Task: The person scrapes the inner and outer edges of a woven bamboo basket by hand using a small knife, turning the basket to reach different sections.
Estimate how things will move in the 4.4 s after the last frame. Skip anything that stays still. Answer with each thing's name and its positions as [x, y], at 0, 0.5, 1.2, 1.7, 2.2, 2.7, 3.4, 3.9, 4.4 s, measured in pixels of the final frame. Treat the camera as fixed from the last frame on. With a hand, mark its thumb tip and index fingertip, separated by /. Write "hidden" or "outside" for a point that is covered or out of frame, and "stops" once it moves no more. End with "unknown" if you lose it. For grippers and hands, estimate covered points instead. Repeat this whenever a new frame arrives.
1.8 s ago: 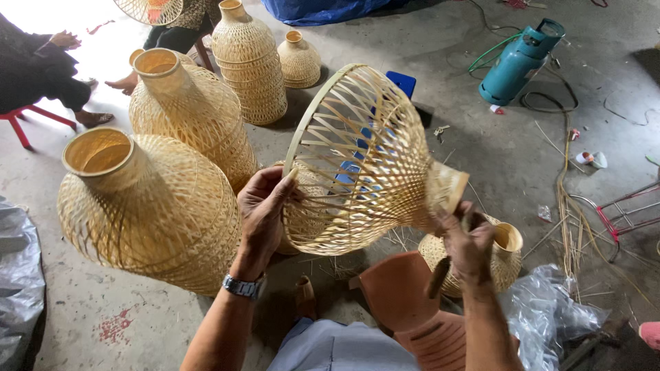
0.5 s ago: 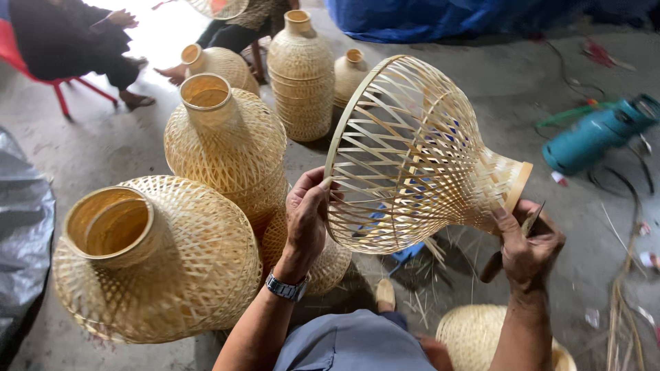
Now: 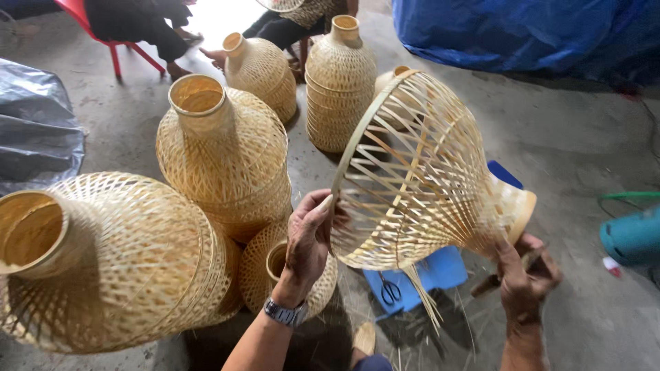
woven bamboo basket: [425, 175] [427, 171] [422, 167] [408, 152] [364, 138] [357, 137] [350, 156] [340, 172] [340, 173]
small knife with wooden handle: [497, 278] [502, 263] [501, 255] [496, 256] [420, 239] [420, 238] [424, 214] [458, 213] [428, 223]
left hand: [324, 203]/[333, 191] [334, 197]/[345, 186] [335, 194]/[345, 184] [327, 196]/[336, 182] [333, 199]/[335, 184] [325, 205]/[325, 189] [311, 208]/[314, 193] [270, 222]/[277, 210] [277, 227]/[278, 213]
right hand: [504, 240]/[507, 238] [508, 227]/[511, 226] [501, 217]/[502, 220] [522, 204]/[517, 194] [355, 220]/[371, 174] [348, 216]/[359, 168] [359, 209]/[338, 194] [447, 164]/[445, 170] [416, 194]/[414, 189]

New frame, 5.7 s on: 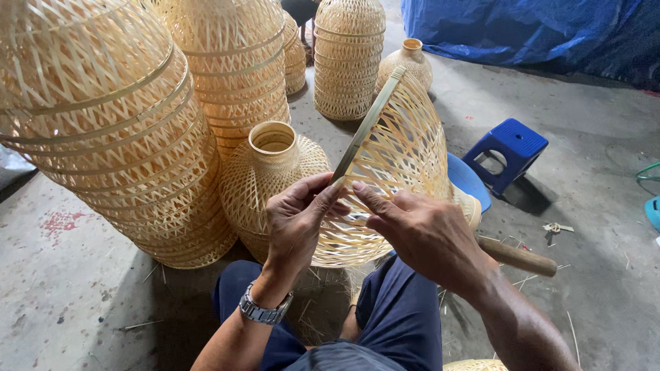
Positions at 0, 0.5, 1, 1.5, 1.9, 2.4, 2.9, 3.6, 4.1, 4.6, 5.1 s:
woven bamboo basket: [397, 170] [391, 173] [380, 184] [394, 180] [390, 187] [389, 179] [389, 173] [394, 173] [393, 187] [404, 178] [379, 161]
small knife with wooden handle: [476, 243] [470, 248] [474, 266] [476, 279] [477, 272] [478, 270] [475, 274] [473, 270] [484, 279] [492, 277] [471, 266]
left hand: [333, 189]/[338, 175] [330, 192]/[336, 179] [312, 194]/[318, 182] [312, 215]/[313, 195] [311, 219]/[316, 216] [300, 216]/[314, 214] [303, 216]/[308, 210] [312, 201]/[318, 186] [316, 209]/[320, 193] [319, 222]/[321, 198] [324, 210]/[321, 190]
right hand: [369, 228]/[357, 185] [364, 227]/[350, 192] [466, 169]/[487, 156] [466, 226]/[465, 224] [457, 220]/[459, 215] [459, 221]/[462, 214] [453, 230]/[454, 226] [462, 229]/[463, 224] [471, 235]/[470, 236] [484, 242]/[484, 240] [428, 245]/[435, 214]

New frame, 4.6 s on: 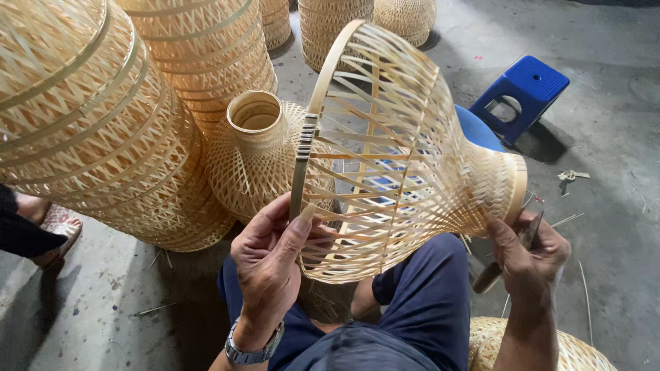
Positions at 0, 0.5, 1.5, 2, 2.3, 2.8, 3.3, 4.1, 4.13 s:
woven bamboo basket: [400, 157] [368, 141] [383, 153] [383, 154] [383, 155] [389, 156] [382, 152] stops
small knife with wooden handle: [503, 260] [480, 258] [477, 250] [477, 244] [477, 239] [482, 244] [476, 256] [481, 243] [481, 243]
left hand: [301, 220]/[302, 191] [306, 206]/[302, 181] [313, 196]/[313, 175] [311, 194]/[313, 174] [309, 192]/[309, 172] [312, 192]/[314, 170] [310, 186]/[312, 165] stops
right hand: [495, 222]/[495, 218] [430, 235]/[438, 198] [379, 218]/[370, 178] [382, 222]/[370, 185] [393, 219]/[370, 187] [385, 216]/[378, 181] [366, 228]/[370, 170] [375, 210]/[377, 157] [374, 210]/[374, 160]

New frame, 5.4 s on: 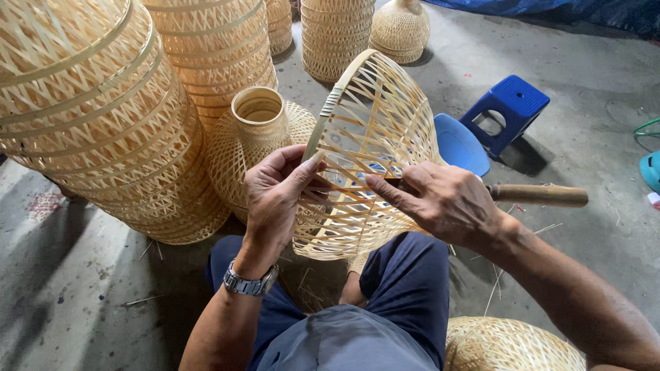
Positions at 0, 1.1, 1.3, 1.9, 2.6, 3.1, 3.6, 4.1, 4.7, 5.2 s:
woven bamboo basket: [371, 155] [351, 118] [357, 112] [354, 110] [348, 140] [337, 185] [342, 127] [374, 115] [374, 121] [377, 117]
small knife with wooden handle: [490, 192] [492, 247] [462, 247] [386, 194] [481, 209] [517, 180] [472, 244] [473, 196] [474, 206] [478, 207]
left hand: [312, 159]/[317, 148] [247, 146]/[251, 128] [255, 153]/[257, 136] [270, 168]/[269, 147] [273, 141]/[279, 123] [287, 148]/[298, 139] [236, 146]/[242, 127] [296, 164]/[271, 132] [333, 171]/[335, 156] [331, 176]/[337, 150]
right hand: [402, 199]/[365, 178] [412, 202]/[421, 158] [379, 211]/[382, 160] [354, 195]/[362, 143] [367, 214]/[347, 168] [404, 143]/[401, 133] [484, 175]/[472, 170] [444, 182]/[447, 175] [438, 194]/[449, 192] [441, 193]/[448, 190]

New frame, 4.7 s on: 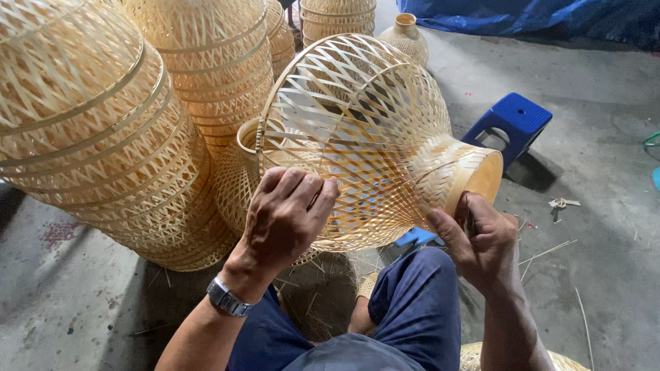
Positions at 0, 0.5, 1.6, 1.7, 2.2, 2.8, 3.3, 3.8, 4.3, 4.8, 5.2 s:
woven bamboo basket: [369, 146] [372, 142] [372, 158] [370, 163] [369, 162] [367, 178] [367, 182] [373, 181] [369, 178] [367, 198] [357, 183]
small knife with wooden handle: [470, 225] [475, 226] [480, 253] [473, 249] [462, 247] [467, 267] [440, 242] [431, 242] [430, 244] [444, 255] [451, 261]
left hand: [332, 195]/[333, 181] [330, 200]/[335, 175] [275, 190]/[279, 176] [276, 193]/[280, 177] [285, 209]/[286, 189] [285, 210]/[295, 197] [308, 209]/[311, 192] [313, 212]/[316, 193] [318, 209]/[321, 193] [299, 216]/[304, 201] [276, 226]/[279, 210]
right hand: [435, 213]/[445, 211] [437, 213]/[445, 210] [460, 206]/[463, 202] [460, 207]/[461, 206] [451, 216]/[456, 216] [458, 219]/[457, 223] [356, 223]/[357, 177] [340, 225]/[340, 170] [348, 213]/[324, 184] [442, 167]/[482, 142] [446, 195]/[452, 196]

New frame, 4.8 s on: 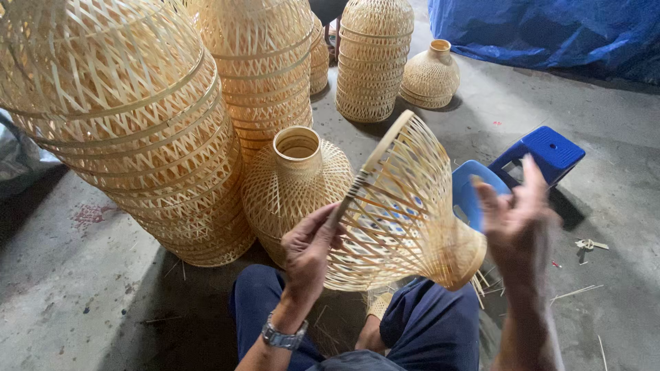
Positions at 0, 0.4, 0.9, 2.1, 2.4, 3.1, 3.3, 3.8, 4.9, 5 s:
woven bamboo basket: [402, 211] [390, 195] [395, 180] [408, 187] [405, 186] [402, 186] [399, 188] [400, 189] [396, 174] [395, 174]
small knife with wooden handle: [473, 276] [477, 283] [479, 273] [495, 265] [493, 267] [491, 270] [494, 267] [492, 270] [493, 254] [492, 253]
left hand: [333, 222]/[339, 207] [308, 229]/[312, 213] [295, 226]/[308, 207] [322, 198]/[318, 178] [339, 199]/[325, 178] [310, 203]/[316, 189] [309, 207]/[316, 192] [310, 196]/[311, 182] [313, 212]/[315, 205] [314, 213]/[315, 208]
right hand: [481, 189]/[524, 168] [478, 217]/[483, 219] [474, 231]/[471, 222] [467, 254]/[474, 251] [464, 256]/[472, 251] [465, 263]/[470, 256] [469, 261]/[468, 249] [464, 258]/[470, 260] [470, 243]/[473, 249] [469, 245]/[471, 244]

